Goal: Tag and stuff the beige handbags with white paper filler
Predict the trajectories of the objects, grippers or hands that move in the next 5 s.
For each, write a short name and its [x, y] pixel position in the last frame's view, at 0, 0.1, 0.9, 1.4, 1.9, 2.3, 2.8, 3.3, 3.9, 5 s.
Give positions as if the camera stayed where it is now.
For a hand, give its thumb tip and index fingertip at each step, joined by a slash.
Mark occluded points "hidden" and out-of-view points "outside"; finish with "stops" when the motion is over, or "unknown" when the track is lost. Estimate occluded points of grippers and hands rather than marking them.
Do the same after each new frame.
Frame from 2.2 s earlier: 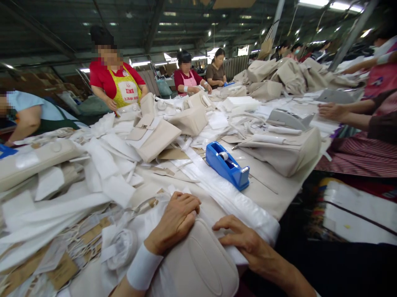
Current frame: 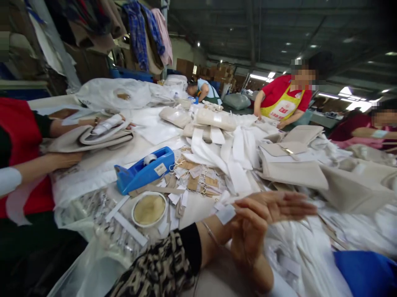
beige handbag with taped wrapping: [226, 279] [226, 279] [192, 264] [202, 251] [206, 248] [214, 250] [224, 253] [194, 276] [194, 267] [197, 273]
white paper filler strip: [239, 177] [239, 177] [239, 177] [239, 177] [239, 177] [240, 174] [204, 156] [164, 247] [179, 241] [183, 276]
right hand: [241, 219]/[239, 211] [230, 216]/[225, 211] [196, 231]/[201, 245] [196, 229]/[201, 242] [194, 228]/[201, 238] [190, 230]/[202, 236] [194, 227]/[202, 238] [202, 227]/[209, 245] [210, 228]/[216, 246] [204, 230]/[209, 247]

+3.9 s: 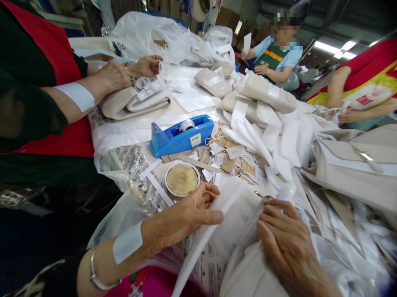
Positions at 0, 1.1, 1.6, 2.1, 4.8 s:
beige handbag with taped wrapping: [254, 272] [267, 289] outside [249, 288] outside
white paper filler strip: [214, 223] [211, 254] [212, 248] [218, 250] hidden
left hand: [223, 219]/[220, 196] [254, 231]/[254, 204] [227, 228]/[255, 226] [210, 260]/[230, 278] [267, 261]/[252, 220]
right hand: [262, 224]/[268, 248] [257, 225]/[259, 246] [242, 220]/[243, 235] [237, 221]/[245, 240] unknown

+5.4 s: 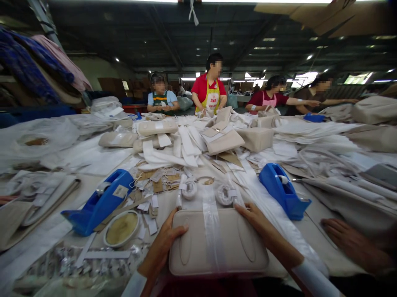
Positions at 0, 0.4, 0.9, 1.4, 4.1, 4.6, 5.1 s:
beige handbag with taped wrapping: [216, 241] [217, 237] [213, 233] [209, 230] [152, 123] [154, 116] [157, 109]
beige handbag with gold clasp: [221, 139] [221, 139] [221, 139] [221, 139] [221, 139] [222, 140] [222, 148]

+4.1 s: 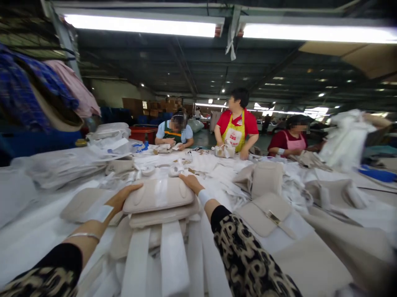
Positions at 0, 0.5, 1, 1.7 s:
beige handbag with taped wrapping: [159, 194] [166, 186] [174, 178] [167, 184]
beige handbag with gold clasp: [288, 243] [294, 250] [278, 245] [284, 251]
right hand: [181, 176]/[183, 175] [241, 207]/[243, 193] [287, 211]/[292, 212] [294, 218]/[290, 212]

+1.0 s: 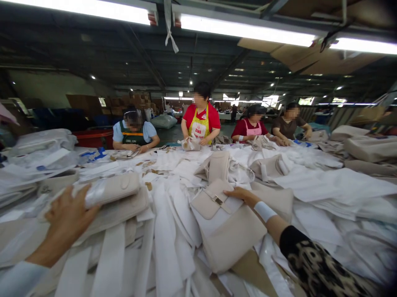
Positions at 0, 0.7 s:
beige handbag with taped wrapping: [102, 191] [92, 200]
left hand: [101, 197]/[92, 187] [214, 231]/[213, 215]

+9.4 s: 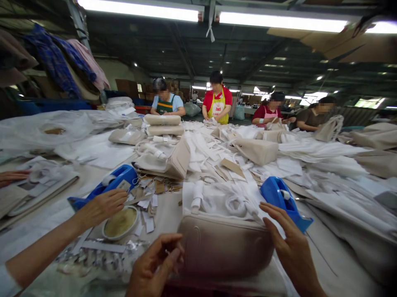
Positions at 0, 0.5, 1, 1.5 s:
beige handbag with gold clasp: [225, 239] [205, 247] [205, 242] [206, 243]
left hand: [180, 250]/[181, 240] [193, 236]/[187, 216] [191, 243]/[179, 220] [191, 243]/[182, 225]
right hand: [265, 220]/[259, 209] [198, 237]/[198, 225] [197, 222]/[193, 232] [195, 220]/[196, 227]

